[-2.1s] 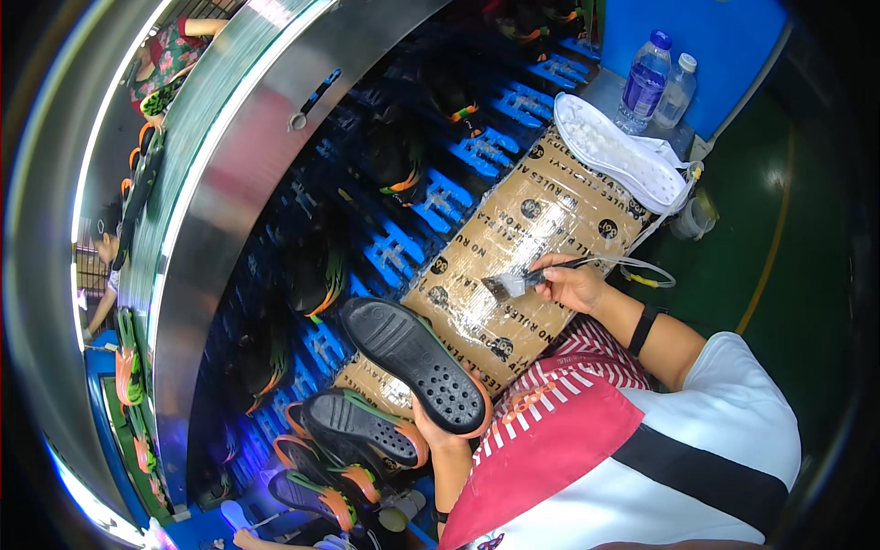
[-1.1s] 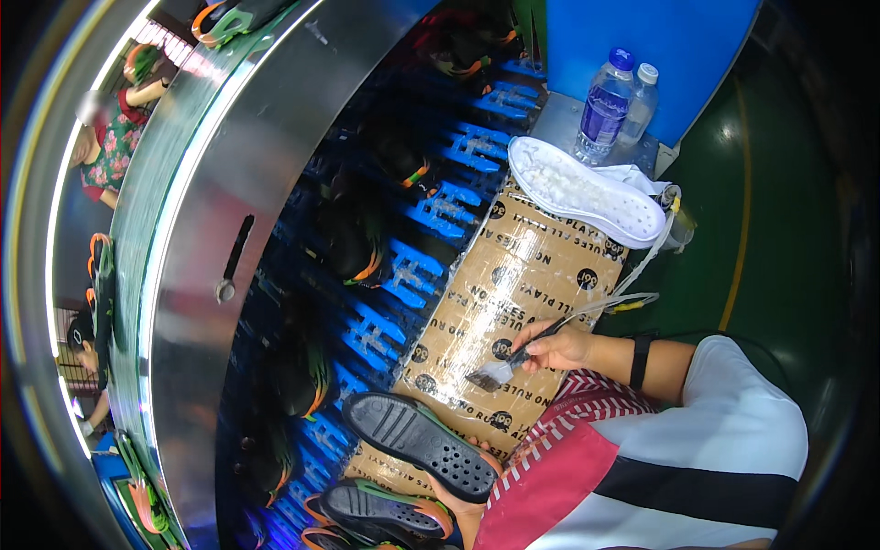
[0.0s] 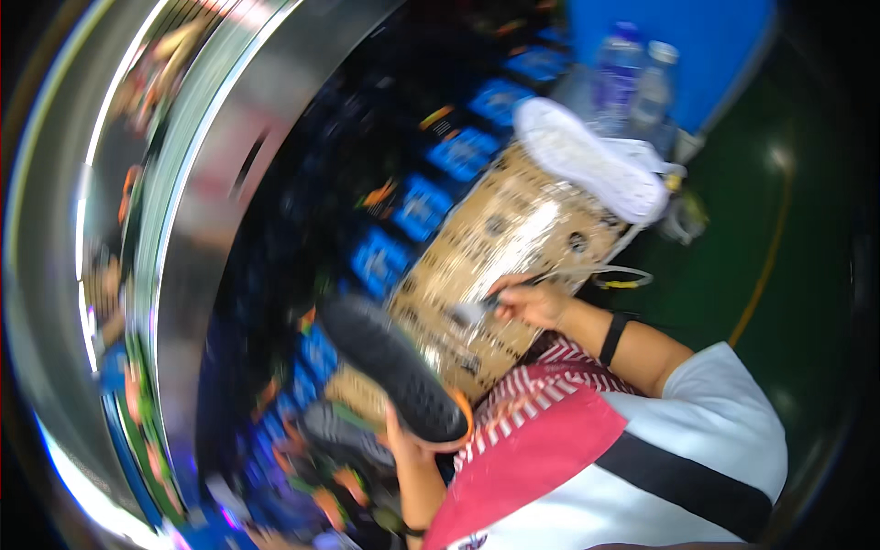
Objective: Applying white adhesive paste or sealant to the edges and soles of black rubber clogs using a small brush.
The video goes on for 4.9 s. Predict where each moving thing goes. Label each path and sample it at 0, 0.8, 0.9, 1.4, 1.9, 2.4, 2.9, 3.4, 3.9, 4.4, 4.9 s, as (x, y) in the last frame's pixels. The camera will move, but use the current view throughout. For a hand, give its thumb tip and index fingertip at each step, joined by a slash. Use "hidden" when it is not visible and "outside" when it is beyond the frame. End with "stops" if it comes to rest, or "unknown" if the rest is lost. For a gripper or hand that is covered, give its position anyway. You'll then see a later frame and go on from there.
small glue brush with feed tube: (488, 305) (503, 275) (504, 275) (503, 277) (500, 280) stops
black clog sole with orange and green trim: (393, 368) (331, 447) (306, 476) (290, 471) (331, 436) (336, 445) stops
black clog sole with orange and green trim: hidden hidden hidden (141, 389) (141, 389) (141, 389) (134, 365) (173, 418) (192, 401) (203, 414) (371, 387)
left hand: (385, 403)/(413, 381) (328, 493)/(334, 462) (305, 509)/(304, 477) (289, 494)/(284, 471) (326, 463)/(328, 442) (295, 465)/(279, 462) (138, 375)/(133, 385) (210, 490)/(193, 468) (215, 431)/(203, 399) (225, 462)/(208, 396) (362, 419)/(387, 389)
right hand: (505, 293)/(492, 292) (524, 265)/(507, 263) (526, 265)/(508, 263) (524, 268)/(508, 266) stops

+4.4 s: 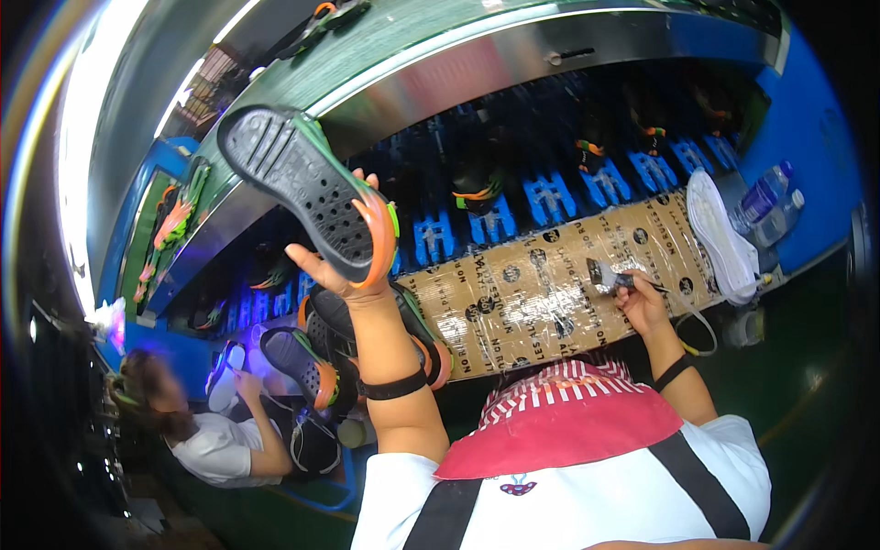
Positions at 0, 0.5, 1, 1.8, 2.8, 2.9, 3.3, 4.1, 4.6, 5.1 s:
black clog sole with orange and green trim: (334, 320) (334, 320) (334, 320) (334, 320) (334, 320) (334, 320) (334, 320) (377, 330) (465, 319) (478, 308)
black clog sole with orange and green trim: (311, 192) (456, 297) (472, 324) (472, 311) (222, 147) (215, 128) (189, 217) stops
left hand: (287, 253)/(334, 181) (432, 317)/(471, 306) (469, 338)/(496, 329) (469, 330)/(507, 327) (222, 145)/(239, 122) (189, 151)/(194, 157) (346, 305)/(317, 291) (377, 341)/(352, 336) (469, 336)/(474, 314) (479, 325)/(461, 304)

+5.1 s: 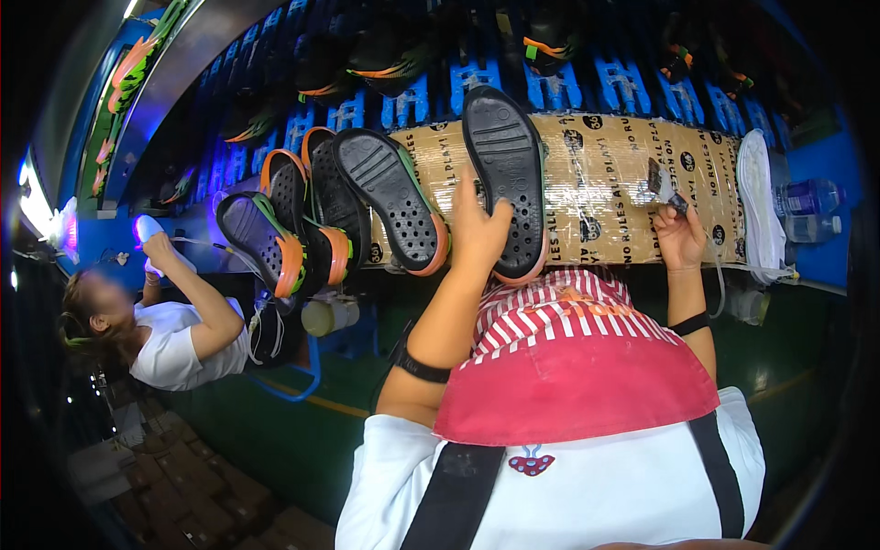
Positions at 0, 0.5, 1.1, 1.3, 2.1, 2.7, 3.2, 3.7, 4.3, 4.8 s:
small glue brush with feed tube: (671, 197) (672, 197) (680, 158) (677, 149) (619, 150) (611, 172) stops
black clog sole with orange and green trim: (337, 192) (337, 192) (337, 192) (337, 192) (337, 192) (337, 192) (340, 195) (345, 172) (372, 208) (358, 213)
left hand: (497, 203)/(477, 172) (362, 286)/(358, 284) (338, 286)/(346, 276) (326, 284)/(342, 278) (320, 286)/(333, 284) (323, 290)/(333, 290) (323, 290)/(333, 289) (322, 288)/(336, 289) (320, 270)/(336, 272) (330, 281)/(338, 277)
right hand: (693, 209)/(679, 192) (693, 208)/(678, 192) (696, 178)/(688, 172) (696, 166)/(683, 159) (617, 162)/(596, 158) (384, 265)/(365, 251) (385, 262)/(382, 255) (392, 196)/(393, 186) (437, 248)/(415, 194) (396, 279)/(391, 196)

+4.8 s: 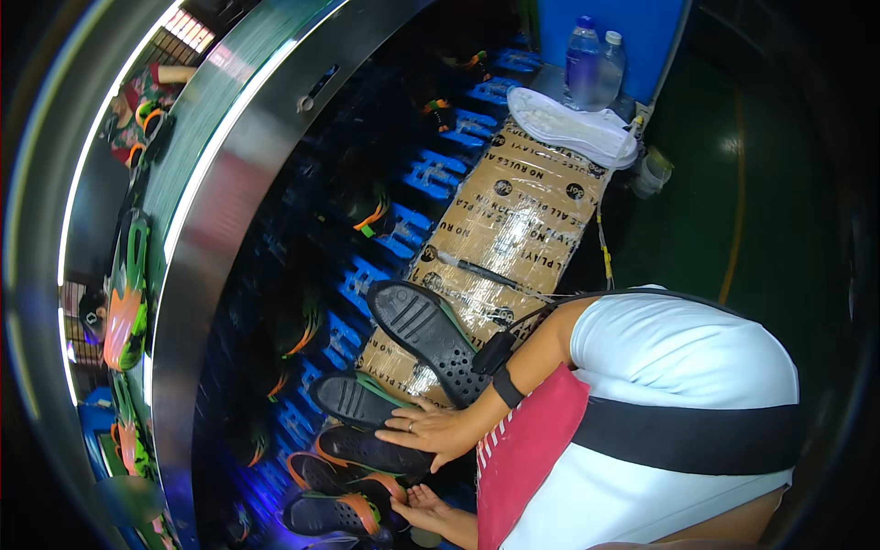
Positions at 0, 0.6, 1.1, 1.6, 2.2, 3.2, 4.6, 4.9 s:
small glue brush with feed tube: (474, 268) (474, 268) (474, 268) (474, 268) (475, 257) (467, 248) (452, 296) (457, 297)
black clog sole with orange and green trim: (375, 451) (346, 400) (274, 10) hidden hidden hidden hidden hidden
left hand: (399, 504)/(404, 496) (390, 496)/(392, 488) (385, 494)/(392, 485) (389, 489)/(399, 481) (385, 501)/(397, 486) (425, 449)/(412, 453) (483, 328)/(479, 310) (484, 297)/(493, 304)
right hand: (438, 465)/(380, 427) (424, 382)/(356, 331) (338, 23)/outside (435, 237)/(425, 225) (509, 271)/(512, 271) (513, 270)/(511, 275) (510, 310)/(504, 315) (523, 308)/(519, 297)

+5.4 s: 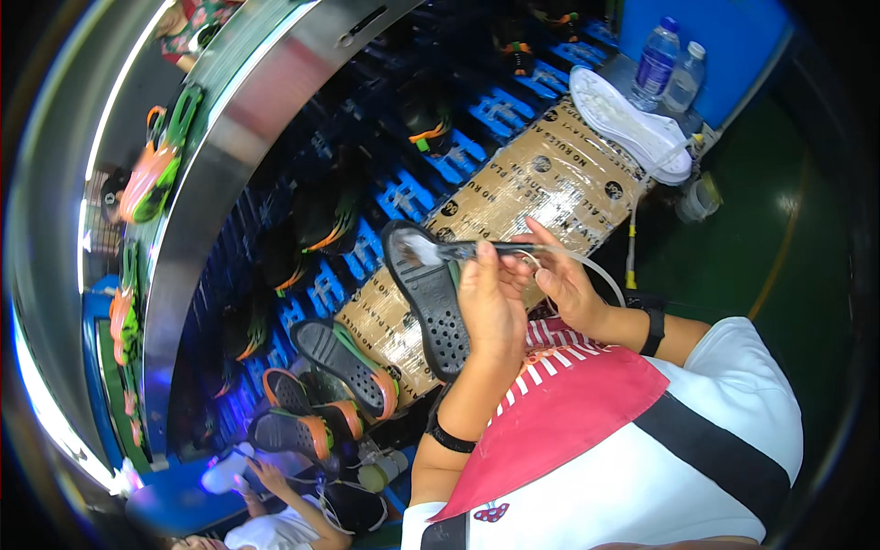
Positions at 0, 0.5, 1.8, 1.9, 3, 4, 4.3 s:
small glue brush with feed tube: (461, 250) (412, 247) (620, 139) (620, 140) (532, 196) (514, 164) (542, 205)
black clog sole with orange and green trim: (158, 166) (158, 166) (138, 198) (133, 213) (136, 227) stops
left hand: (482, 246)/(494, 251) (433, 236)/(445, 242) (155, 185)/(113, 216) (146, 205)/(107, 239) (546, 266)/(557, 251) (540, 148)/(557, 164) (572, 191)/(582, 212)
right hand: (538, 274)/(527, 226) (538, 337)/(529, 322) (646, 148)/(623, 131) (647, 147)/(625, 130) (585, 185)/(548, 171) (595, 202)/(543, 181) (603, 200)/(569, 173)

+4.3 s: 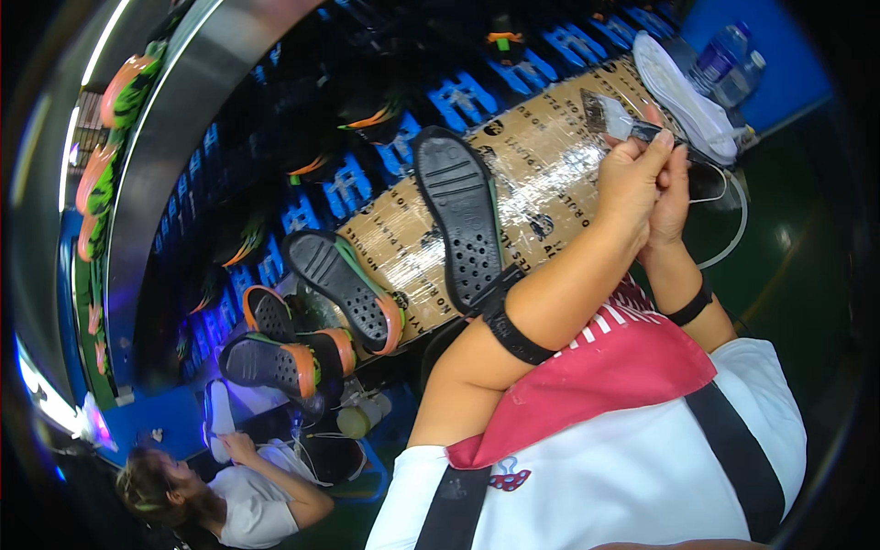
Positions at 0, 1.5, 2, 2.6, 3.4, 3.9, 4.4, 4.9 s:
small glue brush with feed tube: (639, 131) (634, 48) (626, 134) (635, 145) (688, 151) (681, 153) (670, 50) (625, 83)
black clog sole with orange and green trim: (344, 290) (344, 290) (358, 283) (375, 243) (443, 170) (441, 244) (464, 246) (438, 245)
left hand: (665, 130)/(668, 154) (399, 347)/(397, 345) (394, 320)/(399, 312) (405, 306)/(404, 271) (440, 219)/(448, 200) (417, 302)/(446, 272) (450, 290)/(484, 252) (443, 297)/(476, 244)
right hand: (691, 148)/(656, 115) (656, 33)/(625, 30) (650, 115)/(622, 116) (665, 123)/(631, 122) (720, 142)/(687, 127) (709, 143)/(678, 137) (698, 46)/(666, 38) (658, 87)/(621, 68)

